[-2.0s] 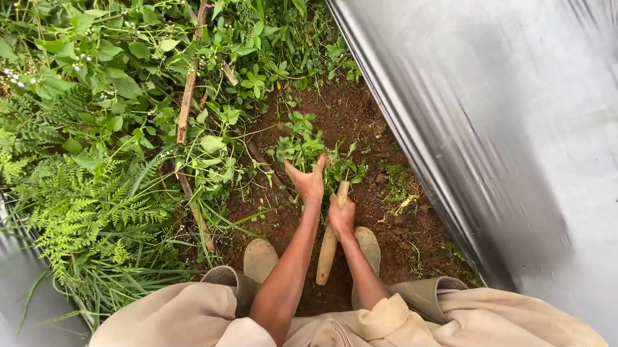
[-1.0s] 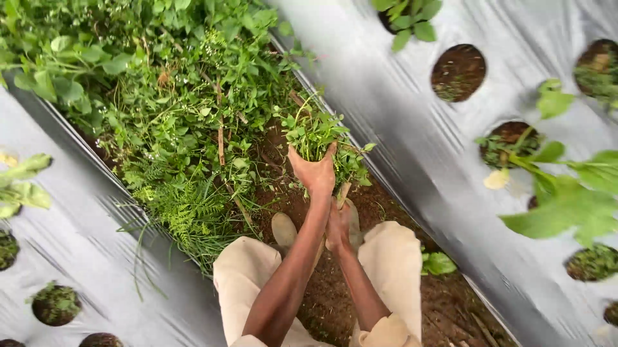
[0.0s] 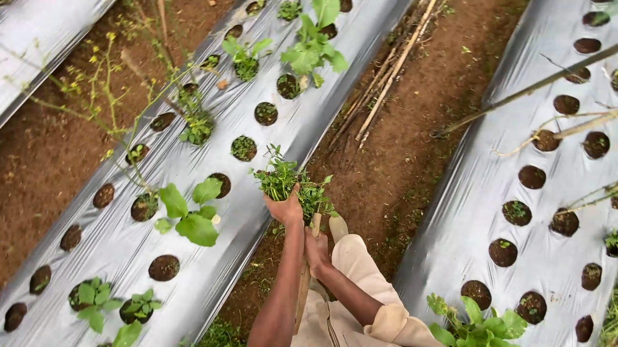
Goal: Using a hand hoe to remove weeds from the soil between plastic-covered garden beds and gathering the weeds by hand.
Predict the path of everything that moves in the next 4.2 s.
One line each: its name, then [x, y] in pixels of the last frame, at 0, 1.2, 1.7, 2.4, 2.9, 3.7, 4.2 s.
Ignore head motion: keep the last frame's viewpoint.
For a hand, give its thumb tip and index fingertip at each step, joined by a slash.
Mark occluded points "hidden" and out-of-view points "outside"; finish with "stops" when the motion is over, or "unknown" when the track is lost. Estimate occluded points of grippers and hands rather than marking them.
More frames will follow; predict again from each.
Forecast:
hand hoe with wooden handle: [313, 234] [481, 46] [539, 8] outside outside outside outside
bunch of green weeds: [292, 187] [473, 22] outside outside outside outside outside
left hand: [299, 185]/[264, 194] [479, 17]/[447, 19] outside outside outside outside outside
right hand: [306, 226]/[301, 235] [476, 33]/[462, 49] outside/[530, 7] outside outside outside outside

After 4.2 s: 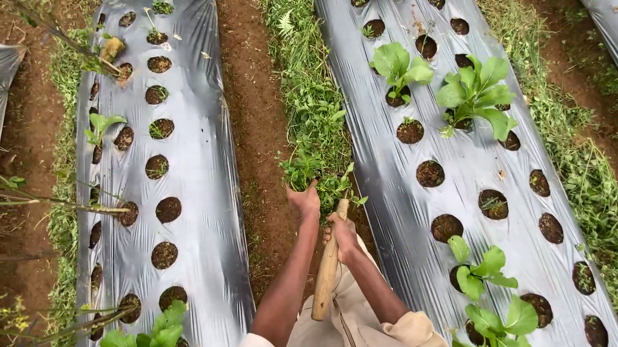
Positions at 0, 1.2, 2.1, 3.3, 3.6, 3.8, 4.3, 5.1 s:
hand hoe with wooden handle: [339, 222] [317, 25] [334, 26] [331, 83] [321, 99] [315, 92] [308, 105] [310, 110]
bunch of green weeds: [314, 175] [303, 26] hidden hidden hidden hidden hidden hidden
left hand: [316, 181]/[289, 182] [310, 29]/[293, 33] [297, 15]/[297, 8] [296, 46]/[300, 47] [312, 65]/[310, 70] [317, 58]/[318, 69] [313, 48]/[311, 33] [320, 66]/[323, 66]
right hand: [327, 219]/[333, 220] [311, 18]/[318, 28] [324, 23]/[328, 29] [331, 71]/[328, 78] [326, 88]/[321, 91] [320, 84]/[315, 86] [311, 98]/[305, 100] [313, 101]/[308, 104]

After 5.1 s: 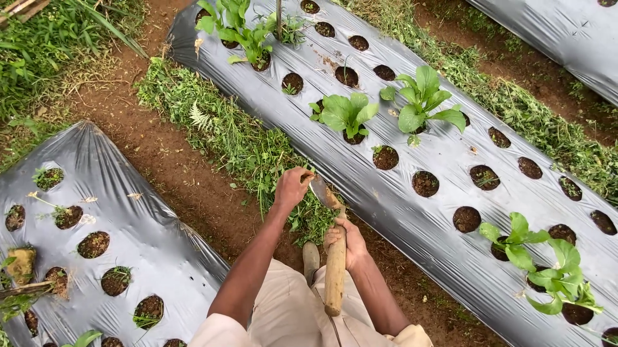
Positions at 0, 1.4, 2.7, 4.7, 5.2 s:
hand hoe with wooden handle: [338, 231] [313, 213] [55, 92] [76, 265] [40, 282]
left hand: [310, 178]/[311, 175] [294, 175]/[291, 163] [108, 223]/[129, 237] unknown
right hand: [334, 221]/[332, 227] [312, 209]/[317, 215] [108, 105]/[115, 109] [108, 258]/[106, 257] [76, 271]/[73, 266]

